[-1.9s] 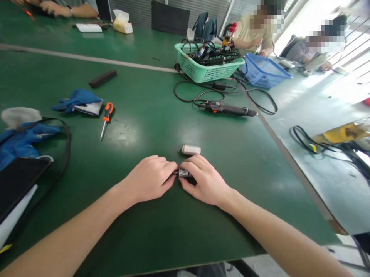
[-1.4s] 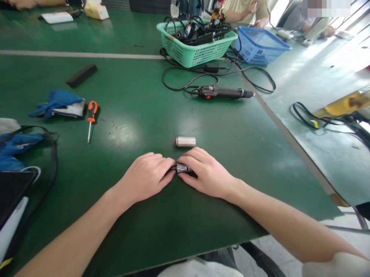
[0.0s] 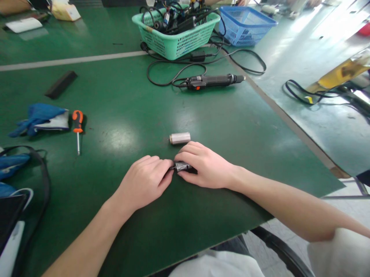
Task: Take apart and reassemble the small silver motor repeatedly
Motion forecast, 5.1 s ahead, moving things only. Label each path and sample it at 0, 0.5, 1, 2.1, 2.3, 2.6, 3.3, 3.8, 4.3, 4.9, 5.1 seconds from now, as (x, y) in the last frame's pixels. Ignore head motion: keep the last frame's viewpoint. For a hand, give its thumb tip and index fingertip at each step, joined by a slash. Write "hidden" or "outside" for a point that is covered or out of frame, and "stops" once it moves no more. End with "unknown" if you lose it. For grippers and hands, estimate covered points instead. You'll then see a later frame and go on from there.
small silver motor with black end cap: (183, 166) (183, 166) (184, 166) (183, 165) (196, 155) (212, 142) (252, 113) (254, 114) stops
small silver cylindrical motor: (180, 138) (180, 138) (180, 138) (180, 138) (180, 138) (180, 138) (180, 138) (180, 140) (185, 161) (183, 165) (183, 164)
right hand: (180, 172)/(176, 165) (181, 171)/(177, 166) (183, 170)/(179, 166) (182, 169)/(176, 164) (181, 171)/(175, 170) (214, 143)/(205, 143) (249, 118)/(241, 110) (182, 147)/(177, 138) (187, 166)/(180, 160) (178, 173)/(173, 163) (178, 174)/(173, 163)

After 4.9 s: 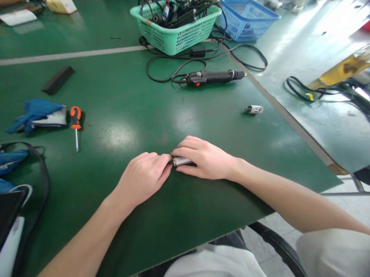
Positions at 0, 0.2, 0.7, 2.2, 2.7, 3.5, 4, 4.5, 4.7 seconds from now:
small silver cylindrical motor: (182, 162) (182, 161) (183, 160) (184, 160) (184, 159) (184, 159) (184, 160) (213, 118) (221, 106)
right hand: (177, 170)/(172, 160) (177, 170)/(172, 160) (178, 169)/(173, 159) (181, 166)/(176, 159) (181, 165)/(175, 159) (180, 166)/(175, 158) (180, 167)/(174, 159) (201, 123)/(189, 124) (221, 108)/(211, 106)

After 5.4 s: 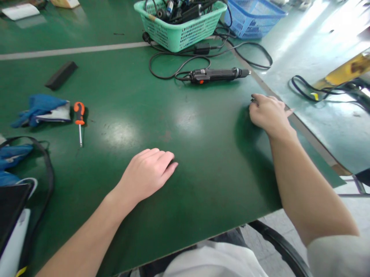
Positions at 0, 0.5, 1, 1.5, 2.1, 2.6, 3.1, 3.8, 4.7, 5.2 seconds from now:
small silver motor with black end cap: hidden hidden hidden (189, 132) (186, 152) (184, 154) (185, 156) stops
right hand: (252, 105)/(250, 98) (218, 114)/(213, 103) (174, 133)/(160, 129) (188, 136)/(182, 118) (185, 157)/(180, 155) (181, 161)/(177, 157) stops

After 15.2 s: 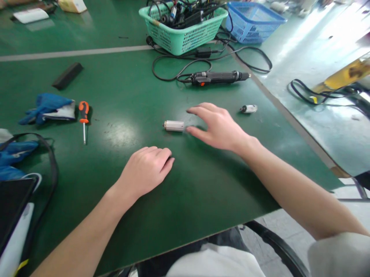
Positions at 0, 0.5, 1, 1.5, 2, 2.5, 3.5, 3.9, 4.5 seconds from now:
small silver cylindrical motor: (174, 126) (171, 144) (172, 146) (172, 141) (174, 146) (175, 146) (176, 148) (176, 148) (173, 144)
left hand: (170, 159)/(166, 161) (172, 165)/(165, 164) (173, 164)/(167, 163) (163, 153)/(160, 151) (161, 151)/(161, 149) (161, 150)/(161, 151) (164, 152)/(163, 152) (164, 152)/(162, 153) (163, 151)/(160, 152)
right hand: (189, 127)/(187, 111) (171, 150)/(166, 141) (171, 154)/(167, 142) (174, 146)/(168, 138) (171, 155)/(166, 145) (173, 153)/(168, 146) (174, 154)/(169, 148) (173, 155)/(168, 149) (172, 156)/(167, 153)

